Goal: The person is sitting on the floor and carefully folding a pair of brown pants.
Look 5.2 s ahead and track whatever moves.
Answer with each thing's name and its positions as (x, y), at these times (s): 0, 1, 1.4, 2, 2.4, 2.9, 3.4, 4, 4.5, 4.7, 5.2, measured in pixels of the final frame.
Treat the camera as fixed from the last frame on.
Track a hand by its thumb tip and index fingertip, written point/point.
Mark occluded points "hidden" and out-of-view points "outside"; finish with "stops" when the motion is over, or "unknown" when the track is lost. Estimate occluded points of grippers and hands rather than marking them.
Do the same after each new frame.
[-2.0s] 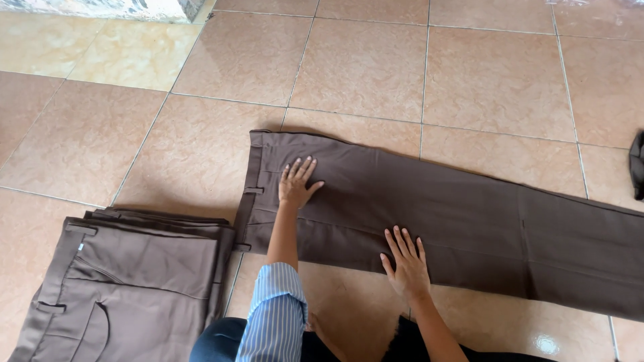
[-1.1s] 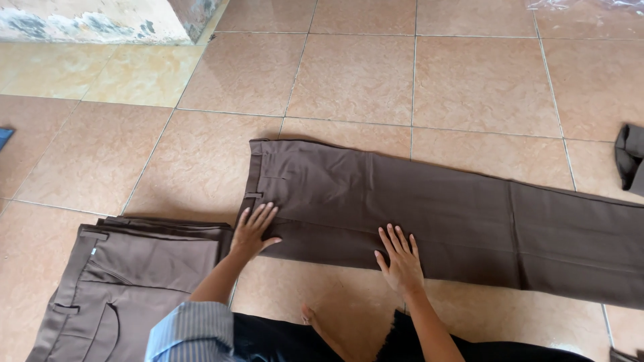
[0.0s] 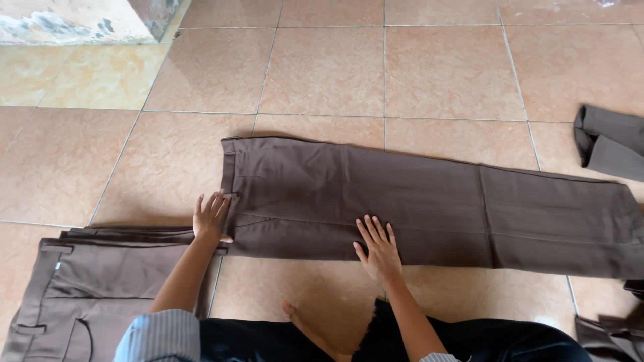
brown pants: (423, 209) (423, 209) (423, 209) (423, 209) (423, 209) (423, 209) (414, 205) (415, 205) (418, 207) (424, 210) (437, 217)
left hand: (237, 238)/(232, 198) (364, 241)/(355, 213) (361, 240)/(353, 213) (359, 239)/(350, 211) (359, 238)/(350, 211) (358, 237)/(350, 211) (358, 237)/(349, 210) (357, 237)/(348, 211) (357, 238)/(349, 211) (358, 240)/(349, 213) (458, 248)/(449, 219)
right hand: (354, 244)/(357, 221) (424, 237)/(424, 212) (520, 234)/(522, 214) (514, 219)/(525, 198) (565, 219)/(580, 205) (632, 244)/outside (624, 250)/(642, 253) (629, 239)/outside (630, 229)/outside (630, 223)/(630, 221) (618, 219)/(619, 216)

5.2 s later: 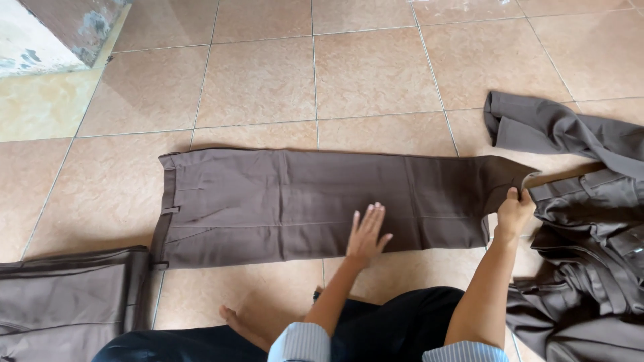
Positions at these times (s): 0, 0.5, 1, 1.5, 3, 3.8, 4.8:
brown pants: (352, 204) (368, 199) (336, 204) (316, 206) (360, 205) (323, 211) (318, 207)
left hand: (389, 234)/(379, 208) (444, 232)/(428, 212) (390, 132)/(400, 136) (342, 179)/(330, 174) (373, 231)/(374, 208) (292, 177)/(286, 168) (266, 199)/(246, 189)
right hand: (515, 192)/(517, 190) (523, 176)/(518, 162) (408, 174)/(403, 161) (386, 181)/(391, 176) (452, 158)/(455, 158) (323, 189)/(320, 178) (362, 188)/(373, 174)

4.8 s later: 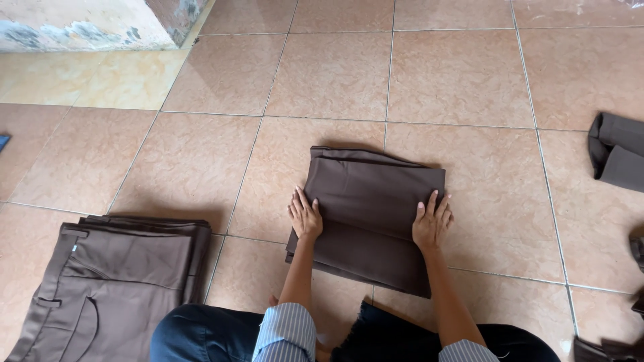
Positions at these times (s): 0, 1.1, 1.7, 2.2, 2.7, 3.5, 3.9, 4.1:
brown pants: (370, 219) (379, 217) (373, 229) (373, 229) (375, 238) (298, 246) (19, 300) (68, 315)
left hand: (317, 201)/(299, 189) (309, 193)/(306, 186) (371, 225)/(373, 206) (371, 221)/(353, 197) (327, 228)/(307, 213) (250, 207)/(245, 194) outside (12, 283)/outside
right hand: (421, 204)/(437, 190) (465, 219)/(456, 218) (373, 222)/(368, 203) (393, 217)/(399, 198) (435, 231)/(447, 217) (367, 224)/(377, 213) (119, 281)/(140, 259) (141, 312)/(175, 284)

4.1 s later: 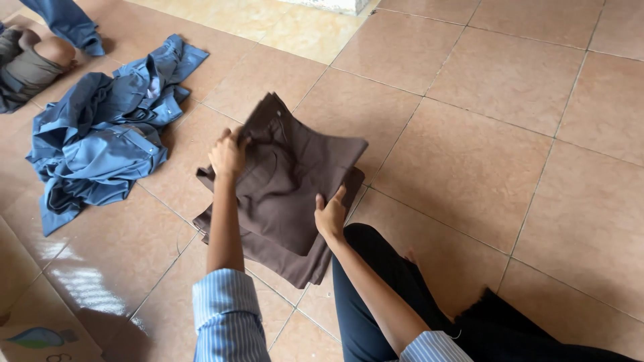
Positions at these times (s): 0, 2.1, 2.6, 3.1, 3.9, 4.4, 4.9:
brown pants: (285, 176) outside outside hidden hidden hidden hidden
stack of folded brown pants: (277, 251) outside outside hidden hidden hidden hidden
right hand: (317, 197)/(340, 189) outside outside (332, 263)/(328, 252) outside outside outside

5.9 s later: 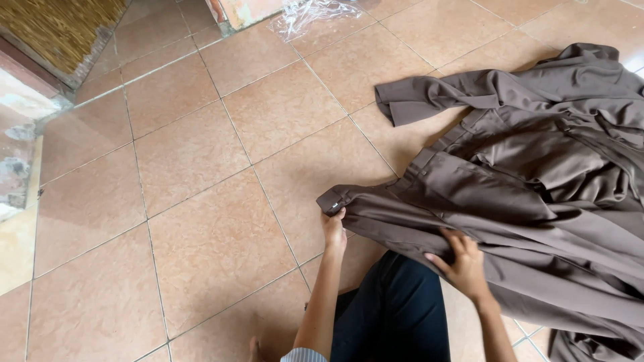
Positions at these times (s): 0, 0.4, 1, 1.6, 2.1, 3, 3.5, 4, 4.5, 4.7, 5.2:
brown pants: (493, 236) (482, 225) (348, 214) (333, 255) (327, 257) (329, 253) (305, 259) (308, 253) (299, 270) (298, 273) (305, 279)
left hand: (343, 210)/(334, 201) (320, 222)/(309, 214) (195, 262)/(191, 262) (284, 290)/(279, 282) (274, 302)/(262, 272) (227, 296)/(228, 296) (236, 285)/(186, 282) (223, 278)/(183, 281) (255, 271)/(231, 256) (227, 281)/(228, 275) (224, 291)/(216, 286)
right hand: (426, 257)/(442, 227) (510, 243)/(542, 201) (359, 207)/(360, 193) (292, 272)/(298, 244) (299, 285)/(297, 276) (282, 230)/(275, 208) (283, 222)/(284, 215) (266, 213)/(275, 205) (243, 259)/(231, 241) (235, 282)/(237, 241) (255, 276)/(257, 260)

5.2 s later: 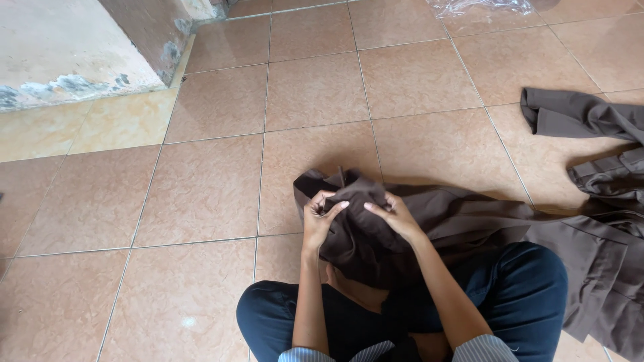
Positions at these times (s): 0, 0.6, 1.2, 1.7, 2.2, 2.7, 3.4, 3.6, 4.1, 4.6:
brown pants: (423, 223) (417, 223) (416, 227) (403, 215) (401, 218) (404, 219) (421, 185) (434, 201) stops
left hand: (347, 205)/(341, 199) (329, 200)/(323, 186) (342, 223)/(353, 206) (289, 205)/(288, 196) (287, 208)/(282, 199) (287, 193)/(288, 186) (316, 190)/(315, 189) (343, 225)/(347, 219) (364, 222)/(350, 183) (372, 212)/(358, 217)
right hand: (367, 207)/(369, 196) (365, 194)/(360, 193) (363, 215)/(345, 213) (450, 183)/(458, 160) (465, 197)/(473, 187) (438, 246)/(434, 241) (521, 173)/(519, 166) (505, 219)/(511, 215) (367, 222)/(365, 215) (367, 219)/(372, 206)

